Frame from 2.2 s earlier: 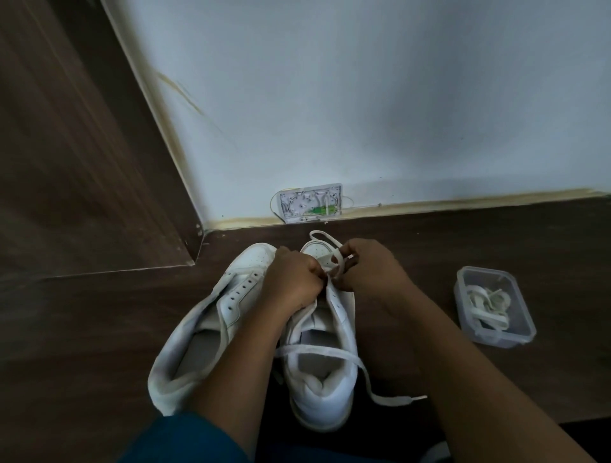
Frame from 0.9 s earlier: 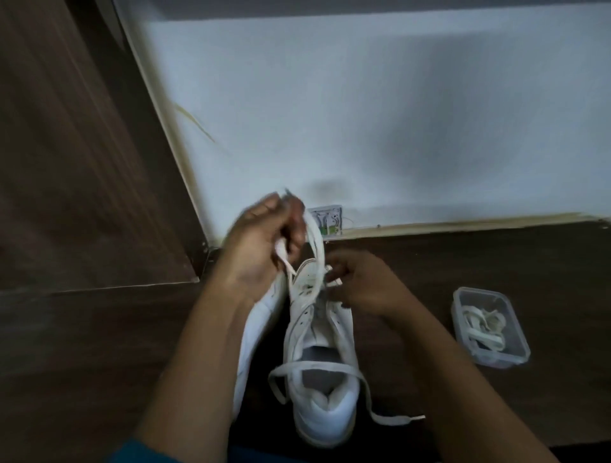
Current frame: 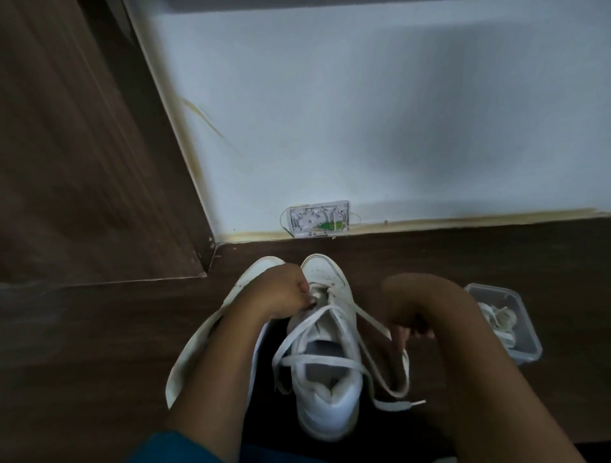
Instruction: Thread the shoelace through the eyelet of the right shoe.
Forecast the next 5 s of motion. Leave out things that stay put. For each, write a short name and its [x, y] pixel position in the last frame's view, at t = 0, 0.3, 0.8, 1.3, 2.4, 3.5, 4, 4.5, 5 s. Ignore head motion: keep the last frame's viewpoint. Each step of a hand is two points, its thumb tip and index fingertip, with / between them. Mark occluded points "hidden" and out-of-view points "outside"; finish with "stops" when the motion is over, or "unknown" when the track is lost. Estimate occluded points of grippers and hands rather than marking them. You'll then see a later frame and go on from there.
white flat shoelace: [344, 334] [339, 320] [332, 309] [261, 298] [287, 308] [302, 300] [331, 301] [333, 309] [381, 332]
left hand: [313, 296]/[306, 301] [313, 287]/[308, 294] [293, 185]/[322, 218] [216, 146]/[252, 157] [314, 199]/[324, 206] [292, 234]/[302, 230] [315, 259]/[325, 259] [308, 253]/[312, 260] [328, 277]/[333, 285]
right hand: [394, 339]/[397, 340] [346, 282]/[341, 284] [294, 269]/[302, 273] [308, 249]/[317, 245] [285, 256]/[278, 244] [330, 306]/[331, 307] [373, 332]/[375, 328] [370, 327]/[374, 333] [328, 305]/[341, 310]

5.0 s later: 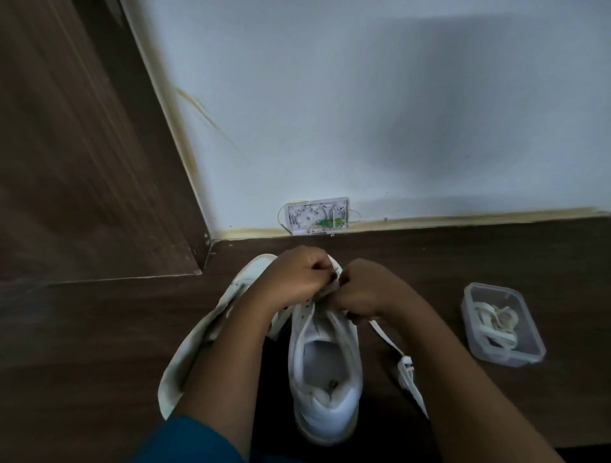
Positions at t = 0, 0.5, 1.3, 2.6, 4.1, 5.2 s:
white flat shoelace: [382, 332] [383, 336] [383, 333] [366, 310] [389, 260] [296, 258]
left hand: [328, 276]/[333, 284] [320, 299]/[326, 297] [322, 289]/[334, 282] [349, 260]/[355, 245] [279, 192]/[282, 220] [294, 287]/[318, 277]
right hand: [327, 304]/[341, 310] [345, 296]/[345, 304] [345, 285]/[339, 284] [411, 198]/[400, 200] [413, 183]/[413, 211] [310, 215]/[306, 214]

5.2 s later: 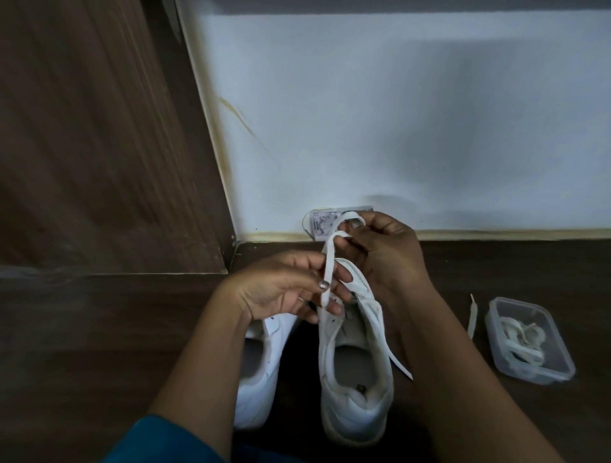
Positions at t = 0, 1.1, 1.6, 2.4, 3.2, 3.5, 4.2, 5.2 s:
white flat shoelace: [330, 263] [343, 282] [341, 281] [383, 336] [375, 306] [377, 310] [383, 328] [385, 320]
left hand: [329, 289]/[350, 282] [316, 299]/[324, 290] [322, 297]/[329, 288] [343, 252]/[349, 266] [337, 267]/[351, 261] [340, 235]/[349, 250] [347, 308]/[343, 286] [364, 267]/[364, 240]
right hand: [344, 222]/[342, 220] [348, 306]/[348, 298] [350, 291]/[348, 290] [350, 296]/[345, 279] [356, 229]/[354, 237] [350, 283]/[345, 276] [368, 317]/[357, 312] [377, 276]/[366, 262]

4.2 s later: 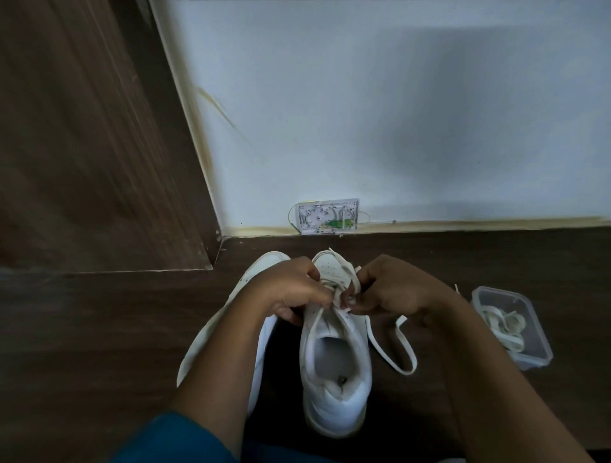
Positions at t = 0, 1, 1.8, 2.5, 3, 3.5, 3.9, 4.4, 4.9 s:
white flat shoelace: [367, 320] [367, 312] [365, 325] [368, 328] [357, 360] [309, 320] [306, 322] stops
left hand: [331, 301]/[327, 279] [345, 259]/[345, 232] [369, 285]/[362, 269] [350, 277]/[341, 281] [369, 349]/[371, 350] [329, 245]/[334, 250] [308, 244]/[305, 239] [325, 242]/[326, 257] [306, 273]/[296, 252]
right hand: [351, 309]/[340, 305] [360, 268]/[349, 254] [359, 231]/[362, 221] [373, 229]/[373, 222] [388, 221]/[391, 213] [353, 237]/[352, 235] [351, 231]/[344, 233] [350, 201]/[342, 200] [312, 286]/[323, 285]

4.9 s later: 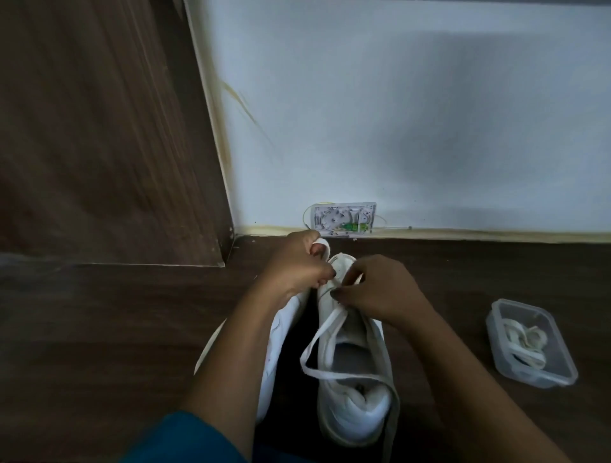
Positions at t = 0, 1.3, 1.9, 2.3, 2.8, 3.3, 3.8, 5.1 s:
white flat shoelace: [323, 327] [323, 326] [319, 319] [323, 321] [319, 313] [319, 314] [319, 315] [324, 309]
white right-foot sneaker: [353, 350] [354, 351] [354, 352] [354, 352] [353, 351] [353, 351] [354, 352] [334, 340]
left hand: [324, 276]/[317, 254] [333, 297]/[336, 283] [332, 294]/[331, 284] [332, 296]/[332, 283] [330, 297]/[331, 284] [336, 296]/[333, 287] [328, 298]/[328, 292] [314, 263]/[313, 207]
right hand: [331, 290]/[342, 290] [352, 294]/[355, 304] [343, 305]/[341, 309] [339, 300]/[346, 317] [354, 309]/[343, 309] [353, 308]/[345, 306] [347, 300]/[340, 301] [383, 271]/[375, 274]

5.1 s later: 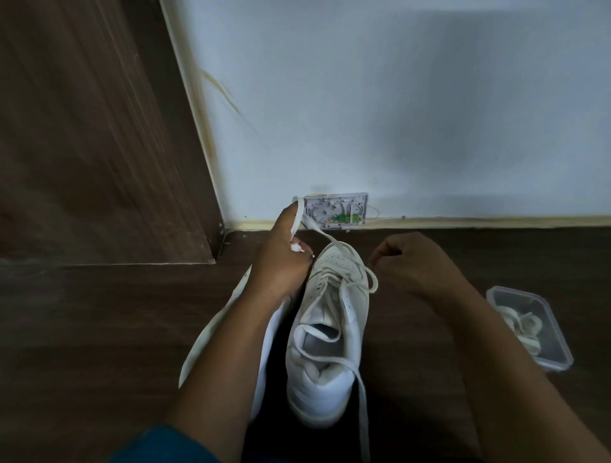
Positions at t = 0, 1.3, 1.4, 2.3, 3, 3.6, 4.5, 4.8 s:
white flat shoelace: [315, 304] [316, 301] [316, 301] [315, 301] [312, 306] [310, 309] [326, 281] [338, 285]
left hand: [304, 256]/[301, 199] [309, 276]/[319, 244] [309, 276]/[317, 243] [306, 275]/[316, 241] [314, 285]/[316, 273] [323, 277]/[320, 277] [325, 256]/[342, 249] [323, 227]/[334, 235]
right hand: [374, 262]/[366, 266] [349, 283]/[350, 280] [355, 278]/[352, 279] [353, 257]/[360, 270] [327, 288]/[325, 290] [328, 286]/[331, 293] [344, 233]/[340, 236] [342, 279]/[324, 274]

